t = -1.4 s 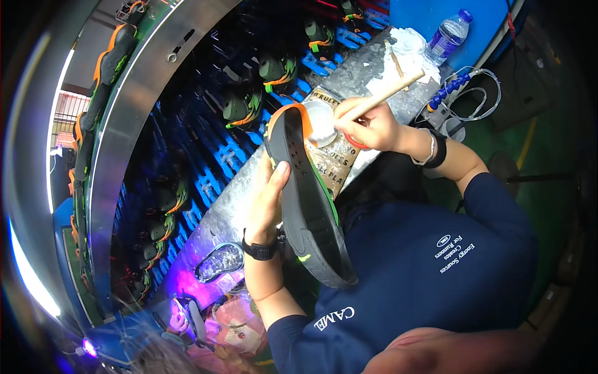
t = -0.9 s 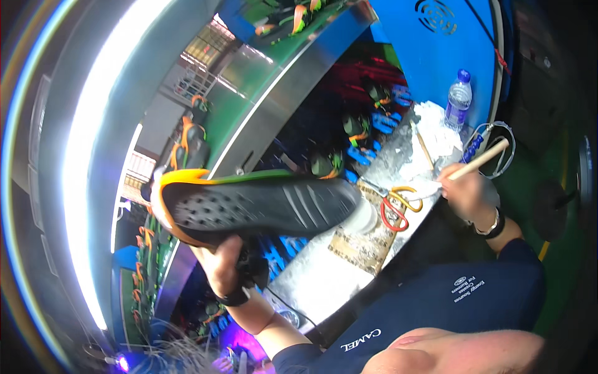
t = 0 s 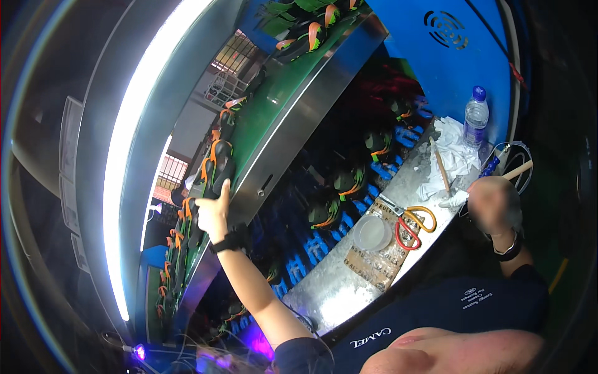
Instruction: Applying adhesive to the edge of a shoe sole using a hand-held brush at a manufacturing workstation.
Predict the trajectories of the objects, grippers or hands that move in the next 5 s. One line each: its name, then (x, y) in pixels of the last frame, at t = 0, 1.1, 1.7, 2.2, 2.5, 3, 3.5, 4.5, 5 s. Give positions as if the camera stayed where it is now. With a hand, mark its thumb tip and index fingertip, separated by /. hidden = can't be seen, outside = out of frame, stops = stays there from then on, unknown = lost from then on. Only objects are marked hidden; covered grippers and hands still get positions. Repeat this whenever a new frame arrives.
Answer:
wooden-handled brush: (492, 183) (422, 192) (388, 205) (390, 233) (390, 238) (397, 250) (397, 241) (383, 219) (439, 230)
black sole with orange and green trim: (219, 166) (241, 248) (354, 283) (303, 251) (296, 255) (278, 267) (304, 259) (332, 266) (336, 243)
left hand: (231, 182)/(204, 204) (234, 254)/(217, 240) (356, 301)/(350, 278) (330, 280)/(312, 254) (330, 286)/(310, 260) (328, 288)/(308, 271) (327, 278)/(311, 256) (348, 281)/(339, 252) (339, 244)/(333, 222)
right hand: (475, 190)/(472, 191) (403, 211)/(404, 210) (380, 223)/(383, 221) (374, 259)/(373, 256) (370, 256)/(364, 254) (376, 271)/(372, 267) (376, 257)/(372, 255) (358, 233)/(355, 233) (413, 241)/(412, 239)

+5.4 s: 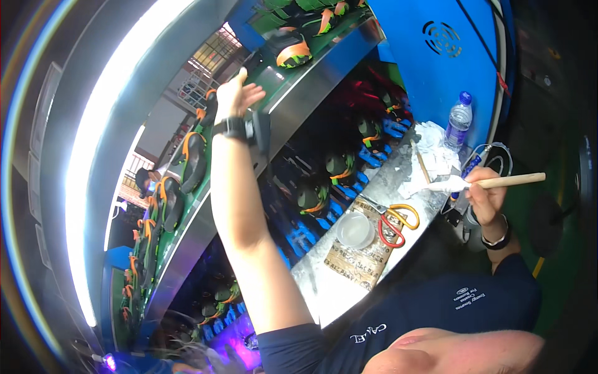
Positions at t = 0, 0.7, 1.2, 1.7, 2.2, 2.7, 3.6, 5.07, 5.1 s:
wooden-handled brush: (488, 183) (478, 176) (448, 179) (375, 199) (385, 198) (385, 218) (392, 213) (386, 205) (387, 213)
black sole with orange and green trim: (193, 162) (162, 170) (175, 196) (335, 287) (302, 250) (305, 232) (300, 230) (339, 234) (338, 234)
left hand: (246, 67)/(253, 78) (178, 148)/(168, 155) (161, 207)/(153, 191) (321, 300)/(326, 275) (315, 269)/(299, 249) (328, 269)/(311, 243) (330, 266)/(310, 242) (345, 266)/(333, 236) (344, 265)/(331, 235)
right hand: (474, 186)/(471, 178) (464, 181)/(460, 177) (425, 193)/(424, 190) (366, 215)/(369, 214) (367, 224)/(367, 222) (365, 241)/(362, 239) (373, 235)/(369, 233) (357, 215)/(355, 214) (359, 221)/(356, 220)

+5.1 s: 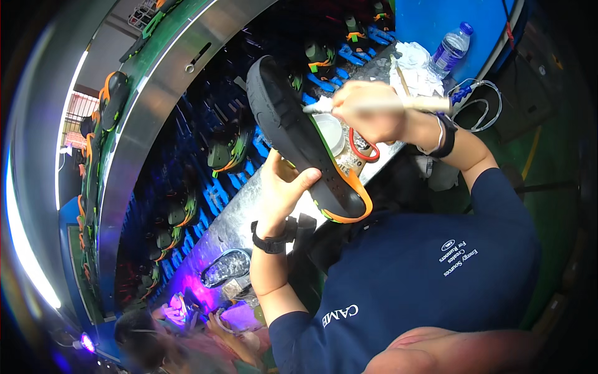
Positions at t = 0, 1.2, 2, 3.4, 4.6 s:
wooden-handled brush: (378, 105) (485, 95) (455, 78) (353, 101) (352, 121)
black sole with orange and green trim: (302, 142) outside outside hidden hidden
black sole with orange and green trim: (113, 100) hidden (162, 1) (284, 219) (312, 211)
left hand: (320, 172)/(299, 136) (148, 15)/(146, 23) (129, 39)/(123, 38) (268, 204)/(286, 189) (282, 191)/(310, 186)
right hand: (340, 113)/(337, 111) (472, 88)/(470, 86) (440, 76)/(437, 75) (334, 122)/(335, 121) (332, 152)/(331, 150)

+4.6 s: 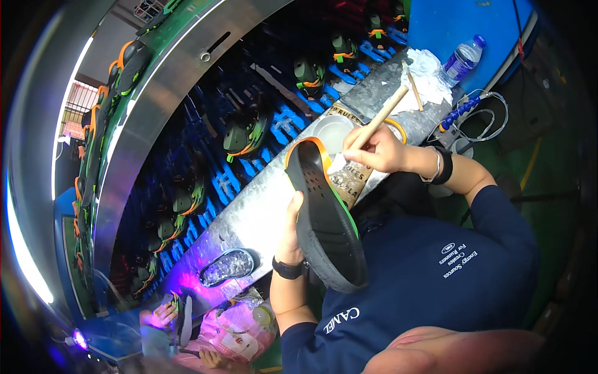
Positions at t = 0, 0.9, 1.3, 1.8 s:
wooden-handled brush: (371, 127) (376, 135) (394, 164) (445, 112)
black sole with orange and green trim: (324, 215) (330, 210) (321, 205) (269, 160)
left hand: (297, 194)/(325, 190) (301, 186)/(320, 177) (300, 183)/(305, 163) (230, 156)/(236, 127)
right hand: (349, 157)/(348, 155) (350, 165)/(351, 164) (366, 200)/(364, 197) (426, 124)/(421, 125)

